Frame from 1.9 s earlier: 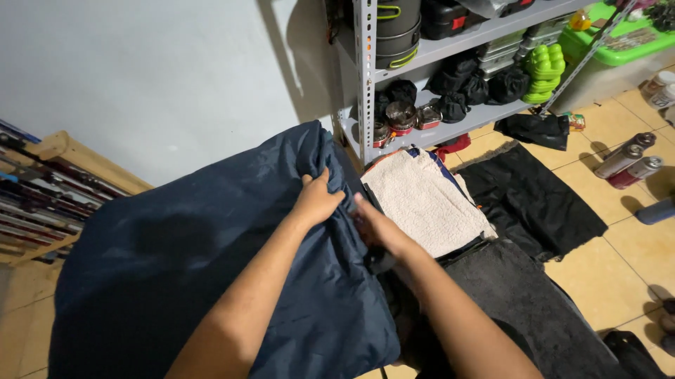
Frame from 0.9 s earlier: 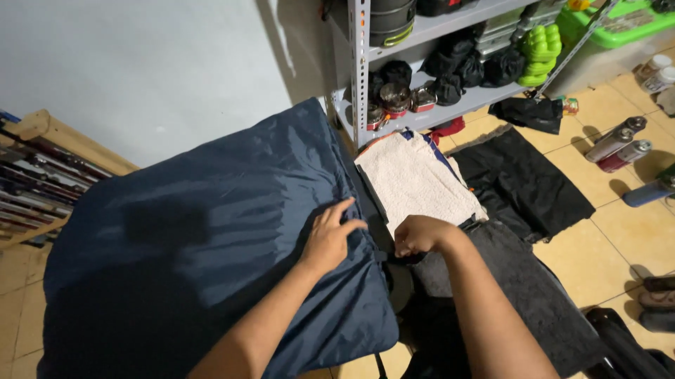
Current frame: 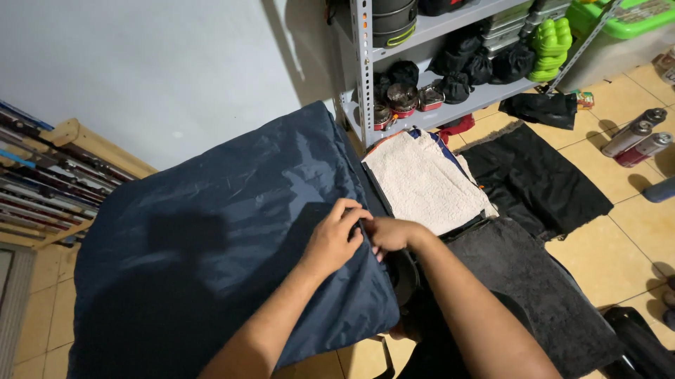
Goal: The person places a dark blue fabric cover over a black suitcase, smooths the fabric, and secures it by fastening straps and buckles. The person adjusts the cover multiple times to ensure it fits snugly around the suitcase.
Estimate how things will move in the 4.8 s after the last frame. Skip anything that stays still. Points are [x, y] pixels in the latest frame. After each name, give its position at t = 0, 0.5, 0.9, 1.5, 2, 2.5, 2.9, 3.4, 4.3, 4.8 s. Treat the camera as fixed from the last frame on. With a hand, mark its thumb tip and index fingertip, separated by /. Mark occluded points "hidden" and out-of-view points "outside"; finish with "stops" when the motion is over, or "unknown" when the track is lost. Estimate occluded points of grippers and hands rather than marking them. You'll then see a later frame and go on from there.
dark blue padded fabric cover: [234, 247] [232, 249] [235, 250] [232, 252] [223, 261] [211, 273] [219, 272] [200, 251] [227, 264] [231, 252]
left hand: [355, 230]/[367, 220] [359, 259]/[347, 225] [379, 285]/[370, 252] [382, 287]/[366, 243] [190, 343]/[169, 312] outside outside/[93, 375] [5, 358]/[23, 351] outside/[75, 373] [201, 320]/[178, 300]
right hand: [372, 244]/[360, 239] [364, 246]/[359, 214] [369, 251]/[375, 206] [343, 235]/[338, 205] [337, 247]/[332, 217] [346, 269]/[364, 228] [360, 268]/[366, 237] [378, 171]/[380, 174] [383, 244]/[380, 214] [308, 280]/[303, 253]

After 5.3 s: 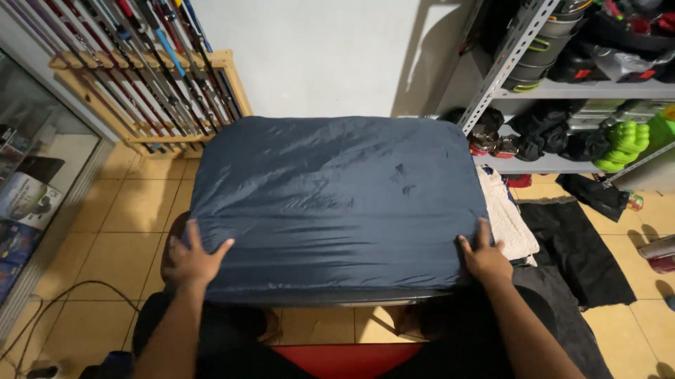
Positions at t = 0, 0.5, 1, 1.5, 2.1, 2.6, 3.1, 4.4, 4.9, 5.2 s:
dark blue padded fabric cover: [340, 202] [340, 205] [342, 205] [340, 201] [341, 200] [337, 204] [335, 187] [336, 198] stops
left hand: [228, 239]/[189, 222] [195, 260]/[170, 254] [341, 303]/[343, 270] [289, 282]/[313, 260] [193, 276]/[211, 265] [168, 264]/[165, 268] [184, 216]/[176, 225] [190, 214]/[168, 216] [333, 239]/[321, 226] [302, 234]/[288, 229]
right hand: [460, 237]/[484, 222] [482, 244]/[500, 241] [355, 313]/[350, 274] [399, 279]/[385, 258] [477, 283]/[455, 250] [502, 262]/[485, 247] [480, 222]/[483, 211] [469, 222]/[479, 215] [355, 239]/[366, 234] [397, 233]/[407, 235]

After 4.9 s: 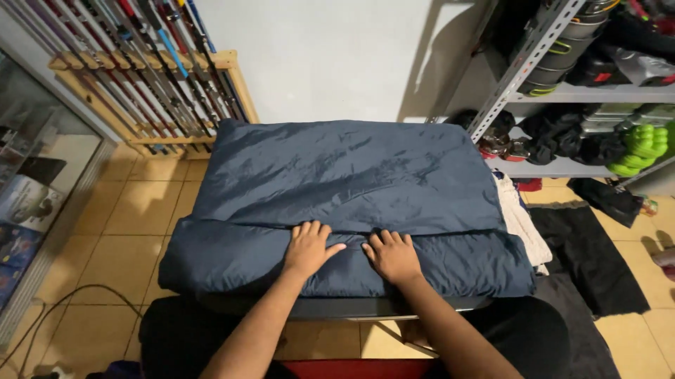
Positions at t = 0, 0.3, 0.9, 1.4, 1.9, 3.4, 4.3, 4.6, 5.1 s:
left hand: [341, 247]/[328, 233] [309, 243]/[294, 236] [231, 245]/[221, 256] [307, 249]/[303, 235] [290, 249]/[263, 231] [199, 248]/[173, 270] [267, 252]/[258, 227] [271, 249]/[257, 228] [262, 239]/[243, 222]
right hand: [364, 248]/[375, 242] [408, 242]/[418, 244] [453, 232]/[465, 238] [400, 255]/[404, 241] [405, 256]/[424, 233] [496, 235]/[512, 260] [449, 249]/[458, 226] [443, 250]/[451, 228] [442, 245]/[450, 229]

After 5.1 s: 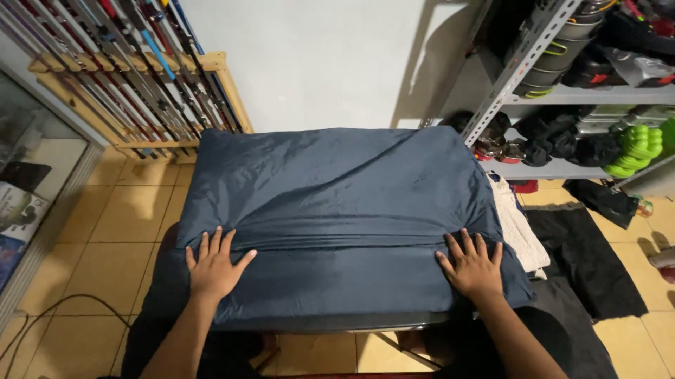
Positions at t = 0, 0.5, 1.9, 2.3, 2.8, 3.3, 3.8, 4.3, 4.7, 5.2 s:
dark blue padded fabric cover: [337, 223] [339, 225] [307, 205] [308, 200] [329, 211] [326, 208] [326, 201] [323, 199] [322, 200] [324, 209]
left hand: [252, 250]/[233, 232] [245, 228]/[226, 211] [199, 218]/[188, 215] [190, 220]/[175, 204] [244, 171]/[236, 153] [220, 165]/[224, 138] [200, 157]/[205, 148] [195, 149]/[189, 149] [199, 140]/[205, 128] [194, 156]/[199, 149]
right hand: [439, 254]/[447, 237] [346, 205]/[346, 184] [202, 133]/[213, 130] [245, 109]/[259, 105] [368, 156]/[376, 141] [432, 146]/[429, 124] [440, 129]/[436, 124] [458, 139]/[455, 140] [439, 139]/[426, 135] [454, 138]/[450, 132]

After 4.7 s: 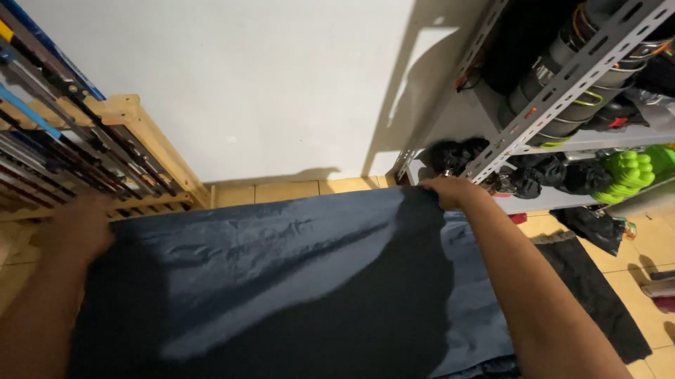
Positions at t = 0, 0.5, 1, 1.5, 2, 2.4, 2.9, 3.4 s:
dark blue padded fabric cover: [295, 300] [300, 315] outside outside outside outside outside outside
left hand: [103, 233]/[114, 209] [97, 257]/[108, 241] outside outside outside outside outside outside
right hand: [440, 199]/[421, 190] [459, 198]/[453, 189] [532, 335]/[524, 319] [520, 350]/[500, 338] [516, 352]/[498, 344] outside/[460, 365] outside/[483, 358] [484, 377]/[493, 366]

